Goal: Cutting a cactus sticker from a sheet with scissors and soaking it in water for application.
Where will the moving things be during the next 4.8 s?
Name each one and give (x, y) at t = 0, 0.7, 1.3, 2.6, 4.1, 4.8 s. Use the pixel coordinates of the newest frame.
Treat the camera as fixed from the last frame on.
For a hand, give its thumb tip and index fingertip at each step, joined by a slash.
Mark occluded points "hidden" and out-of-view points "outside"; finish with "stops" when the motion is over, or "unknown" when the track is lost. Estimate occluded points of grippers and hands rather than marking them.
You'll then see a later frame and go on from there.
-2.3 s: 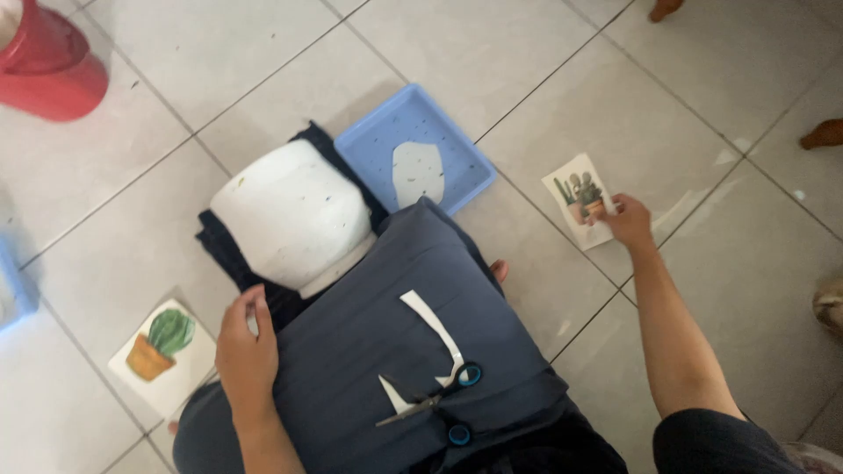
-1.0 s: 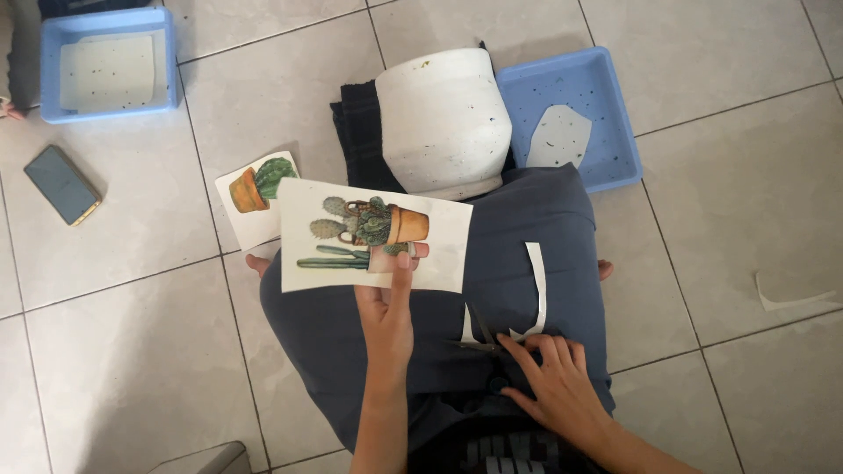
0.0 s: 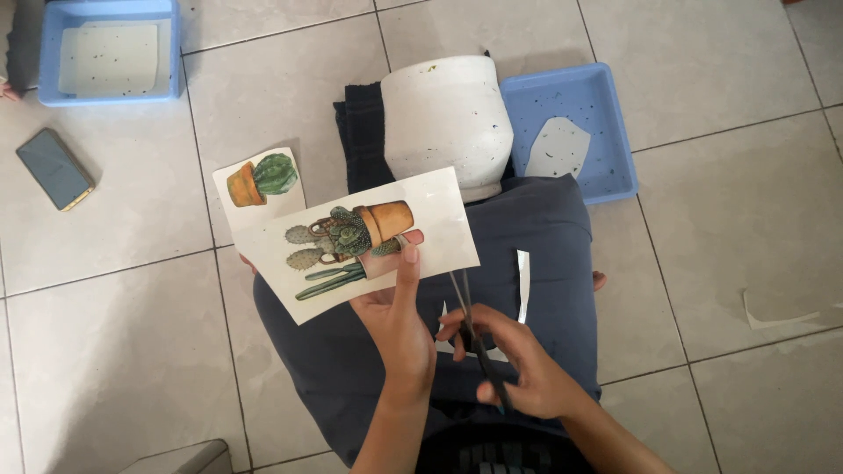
sticker with several potted cacti: (358, 245) (387, 256) (411, 269) (433, 276) (428, 264) (408, 270)
black and teal scissors: (474, 336) (481, 290) (496, 282) (522, 293) (516, 312) (539, 323)
left hand: (410, 251)/(362, 223) (442, 252)/(435, 236) (470, 280)/(457, 248) (467, 302)/(474, 293) (453, 294)/(468, 308) (427, 297)/(441, 307)
right hand: (480, 383)/(443, 321) (473, 333)/(462, 286) (503, 325)/(480, 305) (529, 324)/(511, 307) (517, 351)/(505, 333) (550, 356)/(514, 348)

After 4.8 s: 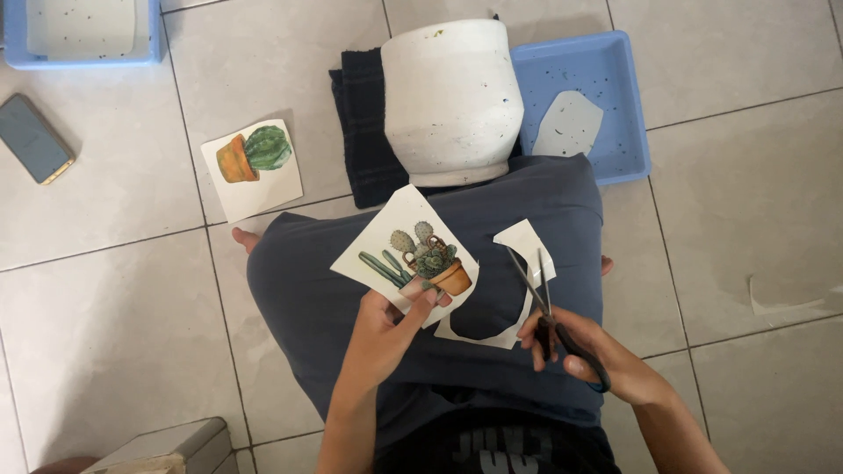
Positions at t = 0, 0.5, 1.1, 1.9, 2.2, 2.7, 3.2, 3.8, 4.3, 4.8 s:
sticker with several potted cacti: (411, 259) (443, 255) (444, 249) (436, 247) (449, 255) (442, 256) (483, 289) (463, 286) (465, 316) (465, 332)
black and teal scissors: (548, 317) (532, 282) (521, 299) (515, 293) (520, 303) (516, 303) (548, 295) (537, 296) (538, 314) (536, 320)
left hand: (431, 289)/(446, 298) (449, 298)/(460, 316) (465, 294)/(460, 281) (464, 294)/(457, 281) (466, 304)/(460, 289) (460, 302)/(461, 297) (469, 317)/(482, 301) (440, 302)/(453, 290) (443, 329)/(450, 340) (447, 345)/(449, 359)
right hand: (560, 352)/(520, 340) (545, 329)/(507, 300) (531, 346)/(488, 313) (509, 339)/(506, 323) (524, 352)/(509, 334) (496, 341)/(511, 333) (549, 343)/(520, 327) (520, 357)/(538, 333) (523, 373)/(548, 346) (527, 386)/(547, 354)

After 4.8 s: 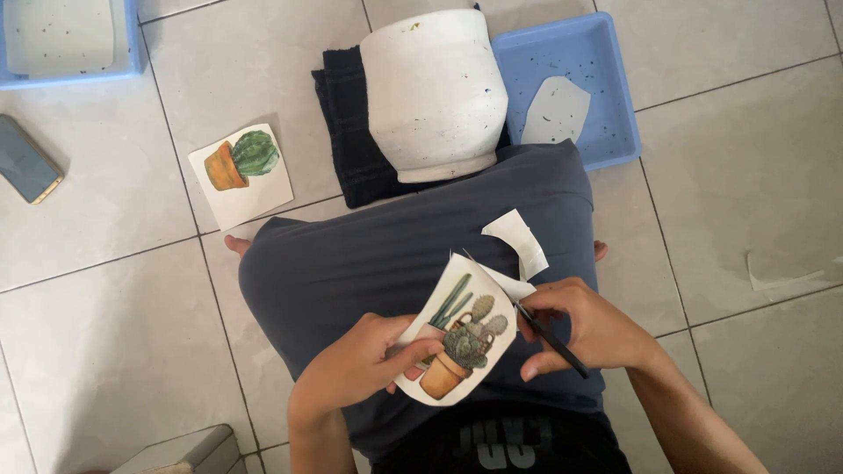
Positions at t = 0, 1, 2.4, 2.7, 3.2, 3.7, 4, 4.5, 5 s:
sticker with several potted cacti: (456, 329) (428, 302) (434, 306) (426, 296) (451, 317) (480, 350) (474, 353) (445, 325) (383, 276)
black and teal scissors: (526, 313) (512, 295) (516, 314) (517, 315) (519, 307) (519, 316) (518, 312) (531, 281) (632, 245)
left hand: (438, 344)/(441, 357) (341, 373)/(390, 299) (457, 322)/(448, 312) (435, 296)/(436, 287) (462, 321)/(453, 323) (492, 357)/(488, 355) (488, 358)/(480, 348) (454, 332)/(455, 328) (389, 275)/(382, 232)
right hand: (520, 380)/(539, 347) (503, 358)/(517, 335) (509, 379)/(534, 349) (509, 379)/(542, 346) (506, 366)/(529, 347) (514, 372)/(528, 347) (515, 375)/(537, 346) (540, 323)/(534, 276) (617, 274)/(642, 241)

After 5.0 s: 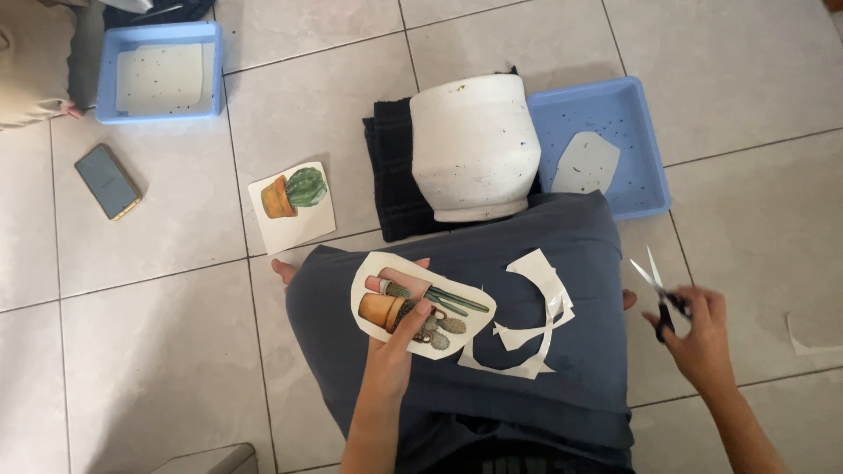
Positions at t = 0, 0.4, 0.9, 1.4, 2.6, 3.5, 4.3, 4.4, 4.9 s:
sticker with several potted cacti: (419, 304) (429, 296) (530, 299) (643, 112) (593, 152) (619, 163) stops
black and teal scissors: (663, 294) (665, 350) (687, 336) stops
wet white backing paper: (586, 163) (586, 163) (586, 163) (586, 163) (586, 163) (592, 164) (593, 161) (595, 120) (617, 129)
left hand: (427, 302)/(421, 263) (434, 291)/(425, 254) (537, 302)/(539, 290) (371, 282)/(364, 257) (346, 274)/(348, 263) (333, 269)/(332, 266) (340, 269)/(343, 261) (342, 265)/(342, 259) (343, 269)/(352, 259)
right hand: (647, 322)/(674, 291) (679, 382)/(687, 369) (576, 283)/(547, 256) (666, 126)/(671, 112) (559, 176)/(562, 146) (549, 175)/(543, 152) (578, 154)/(572, 157) (583, 123)/(578, 126) (625, 128)/(596, 128)

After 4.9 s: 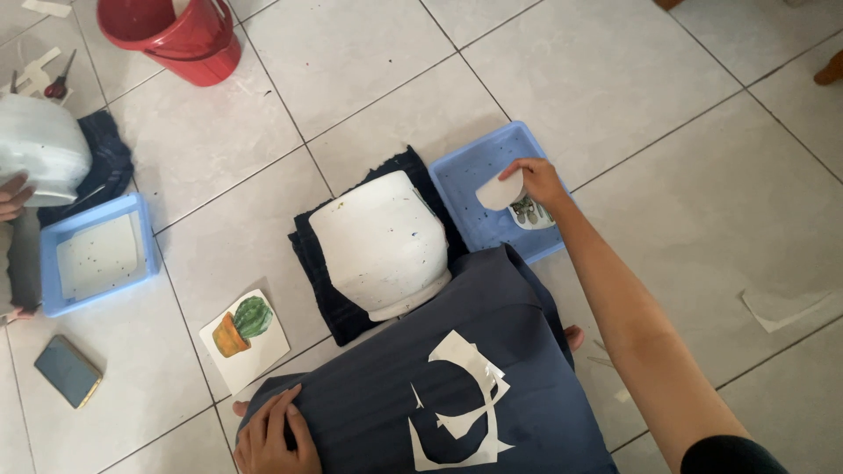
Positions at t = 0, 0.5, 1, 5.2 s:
sticker with several potted cacti: (531, 208) (531, 208) (531, 208) (508, 189)
left hand: (289, 406)/(298, 391) (292, 408)/(299, 392) (292, 407)/(300, 389) (288, 421)/(282, 403)
right hand: (527, 169)/(501, 178) (502, 184)/(517, 134) (509, 177)/(496, 186) (504, 206)/(495, 184)

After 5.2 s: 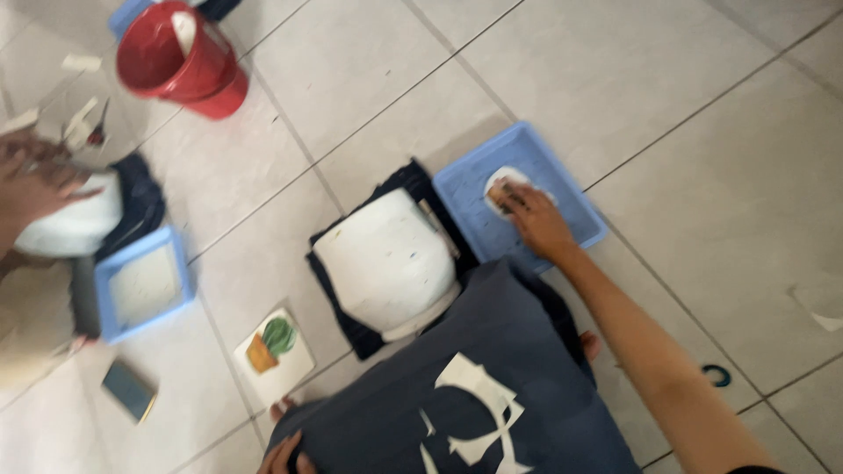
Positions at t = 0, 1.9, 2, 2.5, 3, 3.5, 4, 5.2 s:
right hand: (510, 214)/(499, 192) (509, 219)/(538, 192) (509, 220)/(538, 194) (506, 219)/(527, 196) (503, 221)/(527, 191) (503, 221)/(523, 190) (495, 224)/(495, 202) (506, 228)/(491, 208)

